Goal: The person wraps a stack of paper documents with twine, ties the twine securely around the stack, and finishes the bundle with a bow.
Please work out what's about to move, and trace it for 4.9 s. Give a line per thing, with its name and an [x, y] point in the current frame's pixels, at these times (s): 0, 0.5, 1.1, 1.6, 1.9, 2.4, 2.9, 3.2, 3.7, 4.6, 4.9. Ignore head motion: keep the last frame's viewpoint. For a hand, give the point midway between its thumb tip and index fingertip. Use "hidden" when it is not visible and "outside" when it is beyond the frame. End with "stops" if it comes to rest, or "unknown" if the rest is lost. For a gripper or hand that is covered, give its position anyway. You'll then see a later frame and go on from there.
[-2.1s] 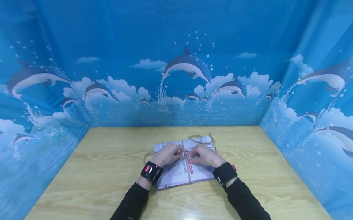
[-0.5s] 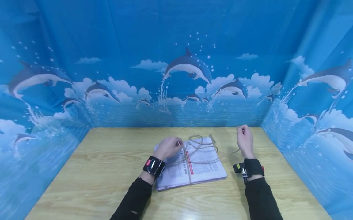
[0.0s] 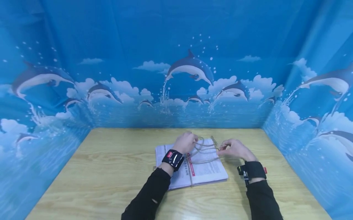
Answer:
left hand: [196, 143] [198, 147] [193, 144] [175, 147] [166, 149] [153, 151] [146, 159] [143, 163] [154, 156] [158, 157] [159, 158]
right hand: [218, 152] [217, 157] [221, 136] [232, 133] [235, 132] [228, 140] [216, 156] [219, 159] [216, 155] [213, 150] [214, 154]

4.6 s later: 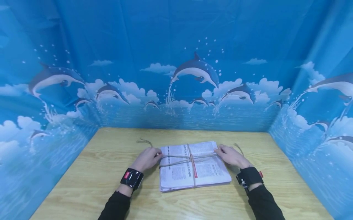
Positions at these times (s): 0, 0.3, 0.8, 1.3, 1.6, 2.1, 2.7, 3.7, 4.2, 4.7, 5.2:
left hand: [163, 157] [164, 159] [164, 159] [164, 159] [164, 159] [160, 161] [160, 158] [161, 153] [160, 154] [159, 163] [159, 164]
right hand: [217, 152] [218, 156] [243, 152] [213, 160] [214, 157] [217, 158] [215, 159] [214, 173] [216, 171] [222, 168] [218, 158]

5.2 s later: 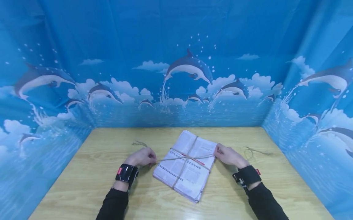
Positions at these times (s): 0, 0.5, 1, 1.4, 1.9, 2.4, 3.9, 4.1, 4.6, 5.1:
left hand: [155, 163] [156, 148] [157, 156] [152, 160] [152, 150] [150, 148] [159, 153] [158, 140] [173, 136] [183, 142]
right hand: [214, 154] [213, 152] [213, 153] [215, 153] [217, 149] [214, 144] [205, 150] [202, 145] [191, 143] [188, 143]

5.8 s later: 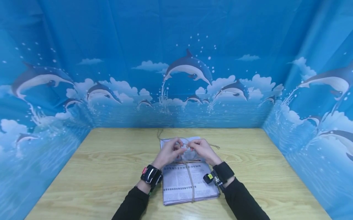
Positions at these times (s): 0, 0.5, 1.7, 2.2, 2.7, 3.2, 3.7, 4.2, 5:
left hand: [184, 148] [184, 148] [183, 147] [188, 149] [177, 141] [163, 142] [152, 139] [140, 152] [169, 159]
right hand: [188, 147] [187, 144] [197, 137] [193, 139] [199, 137] [210, 138] [215, 137] [219, 139] [203, 141]

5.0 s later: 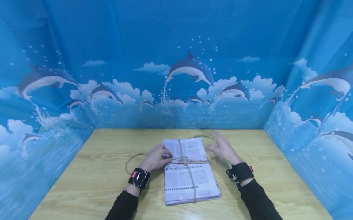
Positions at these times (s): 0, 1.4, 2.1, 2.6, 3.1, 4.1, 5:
left hand: [171, 159] [169, 165] [162, 166] [165, 158] [160, 160] [168, 143] [174, 136]
right hand: [204, 142] [210, 159] [211, 163] [210, 164] [212, 155] [199, 144] [189, 141]

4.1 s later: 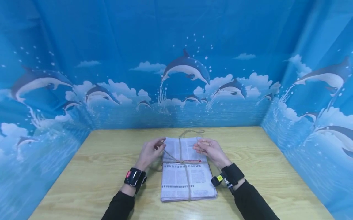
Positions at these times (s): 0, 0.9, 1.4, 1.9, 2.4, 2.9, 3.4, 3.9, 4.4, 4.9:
left hand: [165, 143] [171, 136] [174, 139] [174, 139] [179, 142] [178, 141] [172, 140] [162, 136] [167, 133] [173, 133]
right hand: [197, 143] [186, 140] [183, 147] [182, 148] [178, 148] [180, 146] [183, 145] [196, 135] [211, 127] [210, 126]

